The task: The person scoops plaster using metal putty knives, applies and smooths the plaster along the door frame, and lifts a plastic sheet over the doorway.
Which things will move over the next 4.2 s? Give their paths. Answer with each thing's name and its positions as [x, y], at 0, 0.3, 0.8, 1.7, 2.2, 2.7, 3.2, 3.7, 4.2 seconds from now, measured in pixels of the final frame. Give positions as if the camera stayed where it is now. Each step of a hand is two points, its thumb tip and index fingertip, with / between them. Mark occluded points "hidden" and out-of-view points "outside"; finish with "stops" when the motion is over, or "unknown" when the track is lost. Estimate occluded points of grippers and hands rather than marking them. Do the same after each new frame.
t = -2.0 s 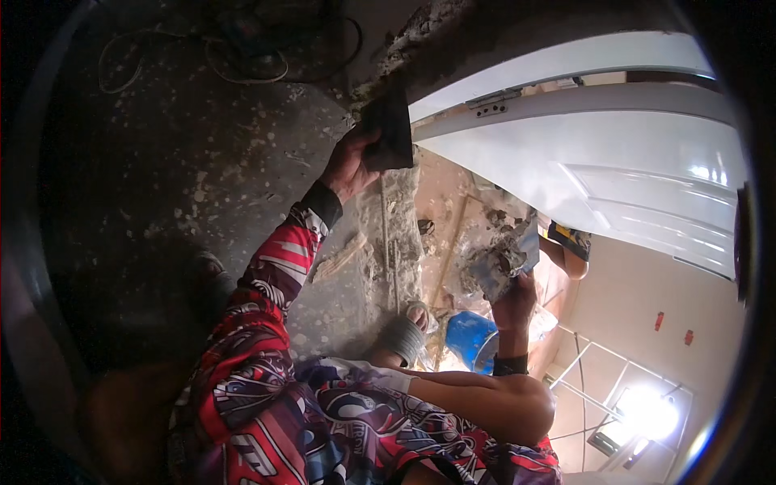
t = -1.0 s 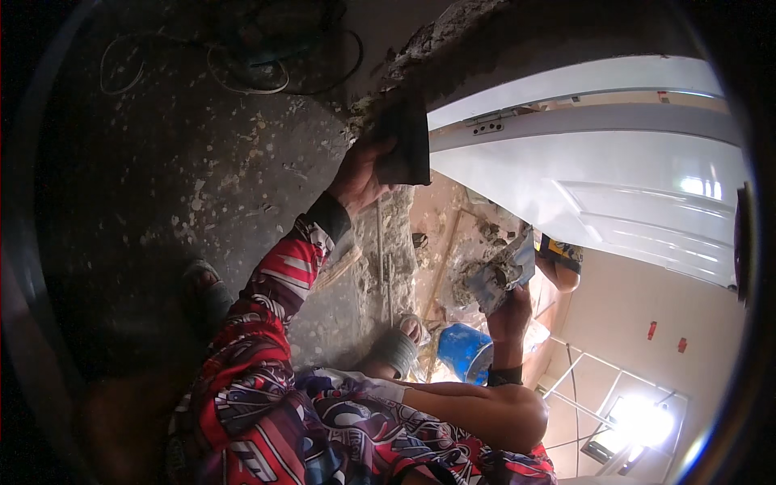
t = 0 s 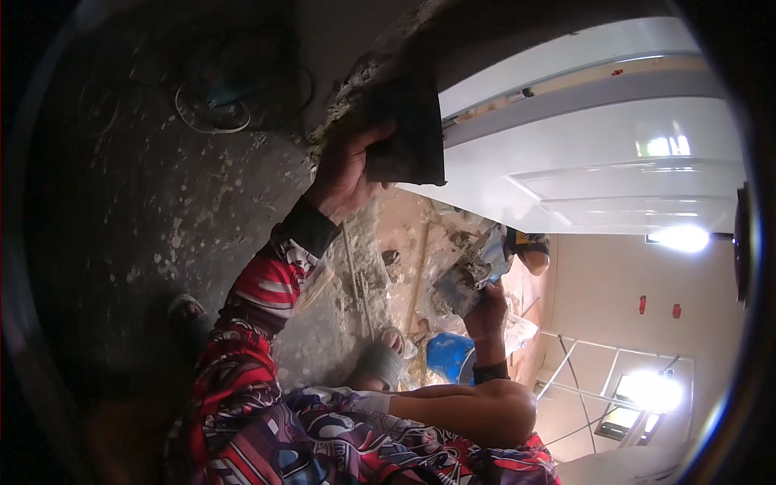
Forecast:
rectangular metal putty knife: [406, 133] [411, 126] [431, 119] [463, 200] [435, 248] [414, 137] [558, 66] [494, 90] [409, 143]
left hand: [389, 124]/[399, 110] [390, 119]/[401, 112] [408, 115]/[425, 100] [444, 214]/[449, 191] [410, 266]/[444, 254] [356, 152]/[413, 122] [412, 49]/[431, 14] [416, 66]/[491, 50] [358, 131]/[411, 105]
right hand: [489, 285]/[480, 257] [492, 287]/[484, 256] [495, 289]/[488, 258] [486, 287]/[475, 259] [475, 282]/[463, 258] [490, 291]/[481, 266] [493, 294]/[483, 267] [492, 288]/[481, 260] [489, 283]/[478, 257]

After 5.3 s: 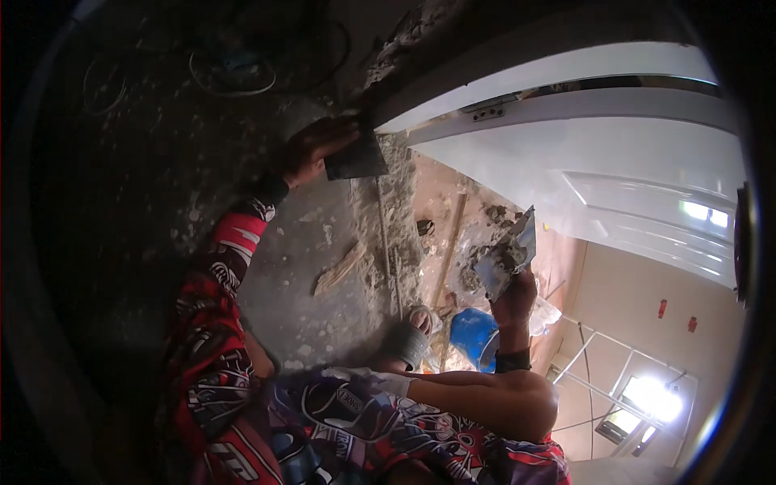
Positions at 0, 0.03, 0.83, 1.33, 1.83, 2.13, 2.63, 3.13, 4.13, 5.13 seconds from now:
rectangular metal putty knife: [353, 150] [354, 150] [443, 174] [479, 267] [469, 238] [483, 188] [521, 234] [467, 243] [490, 241] [464, 265]
rectangular metal putty knife with plaster lump: [507, 255] [507, 255] [455, 252] [493, 260] [510, 262] [501, 260] [503, 260] [524, 264] [497, 282] [496, 267]
left hand: [327, 149]/[363, 131] [325, 150]/[361, 132] [439, 186]/[443, 178] [467, 257]/[497, 247] [461, 233]/[484, 218] [470, 190]/[463, 210] [515, 255]/[498, 257] [456, 259]/[455, 255] [483, 241]/[488, 237] [456, 275]/[459, 268]
right hand: [522, 272]/[512, 242] [522, 272]/[512, 241] [476, 261]/[459, 238] [503, 269]/[499, 243] [518, 279]/[520, 261] [510, 275]/[511, 268] [509, 274]/[509, 263] [529, 279]/[530, 275] [505, 293]/[506, 282] [494, 285]/[489, 276]

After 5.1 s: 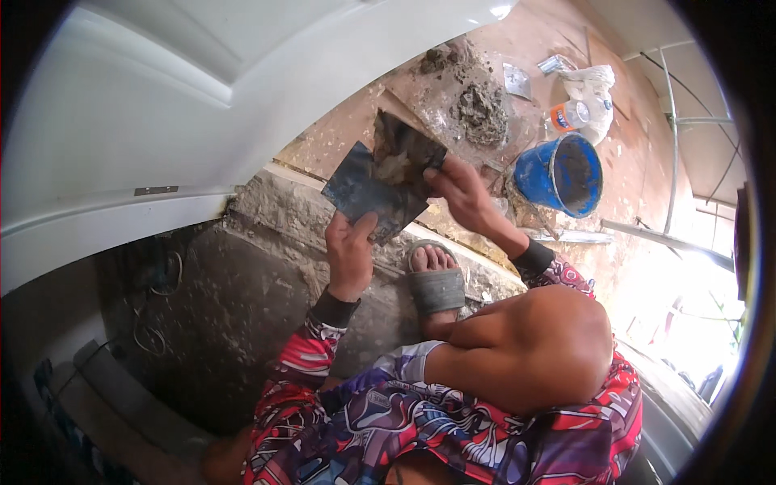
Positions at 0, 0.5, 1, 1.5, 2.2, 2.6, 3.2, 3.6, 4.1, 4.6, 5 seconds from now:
rectangular metal putty knife: [370, 196] [340, 198] [320, 193] [360, 188] [339, 202] [327, 178] [368, 197] [355, 213] [321, 214] [330, 201] [301, 234]
rectangular metal putty knife with plaster lump: [406, 153] [380, 187] [386, 190] [415, 161] [397, 151] [369, 201] [409, 148] [408, 168] [387, 156] [227, 209] [176, 264]
left hand: [372, 215]/[369, 204] [341, 215]/[343, 198] [311, 210]/[308, 192] [329, 221]/[339, 176] [336, 219]/[334, 231] [317, 199]/[326, 189] [329, 227]/[346, 179] [331, 230]/[341, 197] [315, 223]/[321, 212] [320, 217]/[327, 197] [293, 257]/[292, 229]
right hand: [425, 172]/[416, 167] [430, 218]/[401, 179] [419, 189]/[414, 188] [441, 178]/[423, 165] [424, 170]/[416, 167] [413, 216]/[403, 197] [427, 177]/[419, 172] [441, 180]/[428, 167] [420, 163]/[388, 143] [223, 214]/[217, 171] [165, 278]/[174, 226]

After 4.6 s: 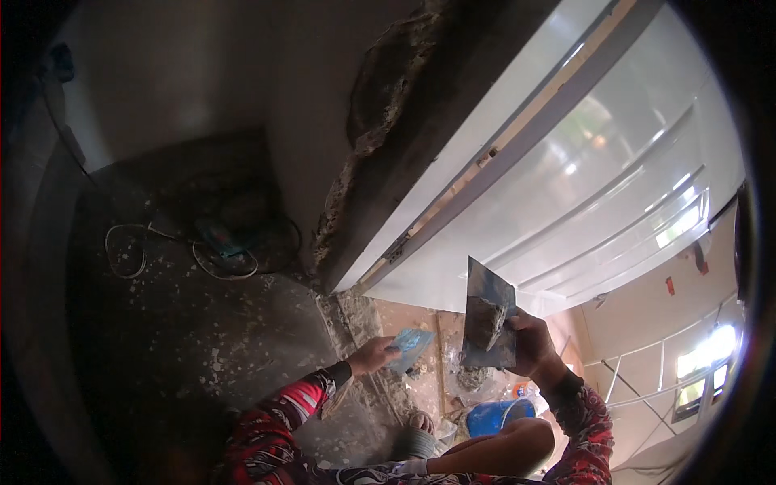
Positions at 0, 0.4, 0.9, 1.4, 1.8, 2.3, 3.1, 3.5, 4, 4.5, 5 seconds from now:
rectangular metal putty knife: [409, 349] [396, 352] [378, 312] [356, 352] [380, 411] [429, 83] [468, 92] [456, 107] [473, 186] [510, 341] [557, 365]
rectangular metal putty knife with plaster lump: [489, 318] [456, 311] [458, 298] [453, 287] [505, 277] [565, 294] [575, 311] [582, 301] [566, 296] [530, 254] [523, 262]
left hand: [401, 352]/[403, 346] [383, 359]/[387, 345] [319, 350]/[360, 298] [355, 394]/[389, 343] [360, 412]/[383, 368] [431, 128]/[422, 86] [464, 138]/[459, 78] [465, 145]/[453, 111] [473, 254]/[460, 204] [520, 408]/[545, 316] [532, 411]/[540, 349]
right hand: [512, 320]/[486, 304] [487, 316]/[457, 299] [493, 304]/[469, 293] [495, 299]/[470, 297] [537, 299]/[530, 289] [600, 282]/[558, 285] [608, 297]/[571, 307] [612, 298]/[576, 302] [600, 284]/[571, 283] [570, 253]/[536, 247] [558, 263]/[529, 255]

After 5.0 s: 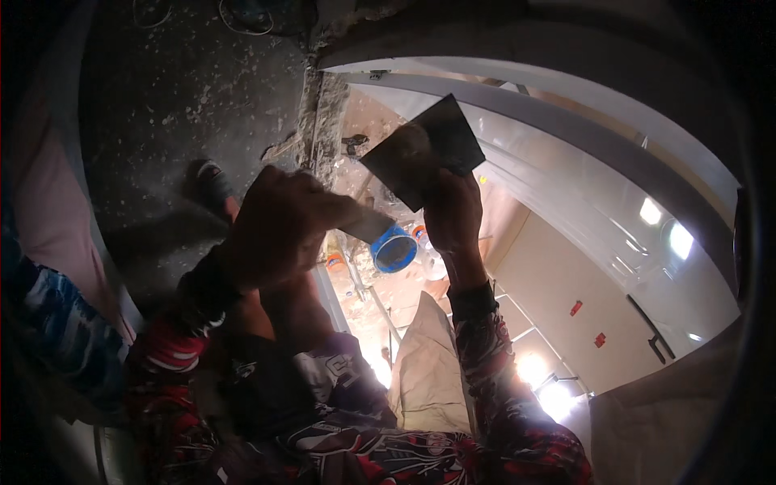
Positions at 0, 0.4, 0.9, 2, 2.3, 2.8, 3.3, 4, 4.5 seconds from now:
rectangular metal putty knife: [358, 218] [366, 38] [391, 54] [357, 46] [395, 54] [387, 97] [330, 67] [351, 59] [344, 82]
rectangular metal putty knife with plaster lump: [424, 153] [432, 178] [429, 205] [425, 211] [424, 211] [428, 209] [420, 212] [421, 217] [414, 214]
left hand: [328, 226]/[357, 203] [347, 70]/[354, 54] [378, 68]/[386, 42] [362, 57]/[364, 33] [386, 67]/[389, 42] [367, 110]/[370, 85] [320, 85]/[318, 72] [350, 69]/[351, 47] [338, 99]/[340, 76]
right hand: [442, 176]/[434, 153] [458, 196]/[448, 169] [451, 227]/[445, 203] [447, 232]/[440, 207] [445, 232]/[440, 207] [446, 234]/[443, 211] [440, 233]/[437, 209] [442, 238]/[436, 212] [436, 235]/[431, 211]

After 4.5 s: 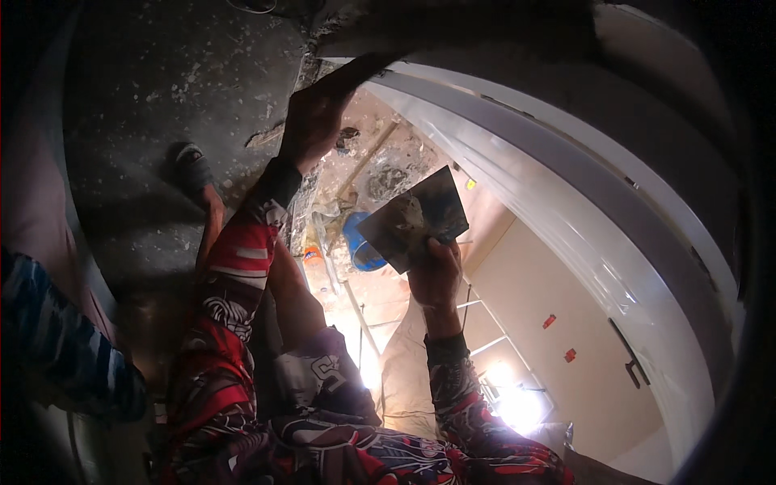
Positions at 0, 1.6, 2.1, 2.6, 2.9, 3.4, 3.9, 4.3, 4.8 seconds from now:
rectangular metal putty knife: [364, 69] [465, 59] [517, 98] [359, 252] [314, 210] [328, 99] [359, 88] [347, 84] [349, 78]
rectangular metal putty knife with plaster lump: [415, 221] [428, 236] [448, 227] [390, 161] [402, 199] [454, 248] [457, 261] stops
left hand: [354, 87]/[360, 62] [449, 97]/[448, 89] [462, 158]/[510, 121] [289, 282]/[340, 254] [267, 250]/[315, 219] [322, 101]/[321, 95] [350, 72]/[356, 55] [342, 67]/[350, 60] [355, 76]/[350, 66]
right hand: [435, 245]/[433, 220] [445, 262]/[443, 237] [437, 254]/[436, 241] [373, 245]/[370, 201] [398, 232]/[377, 195] [446, 267]/[453, 232] [478, 282]/[468, 247] [474, 280]/[459, 244] [478, 282]/[467, 246]

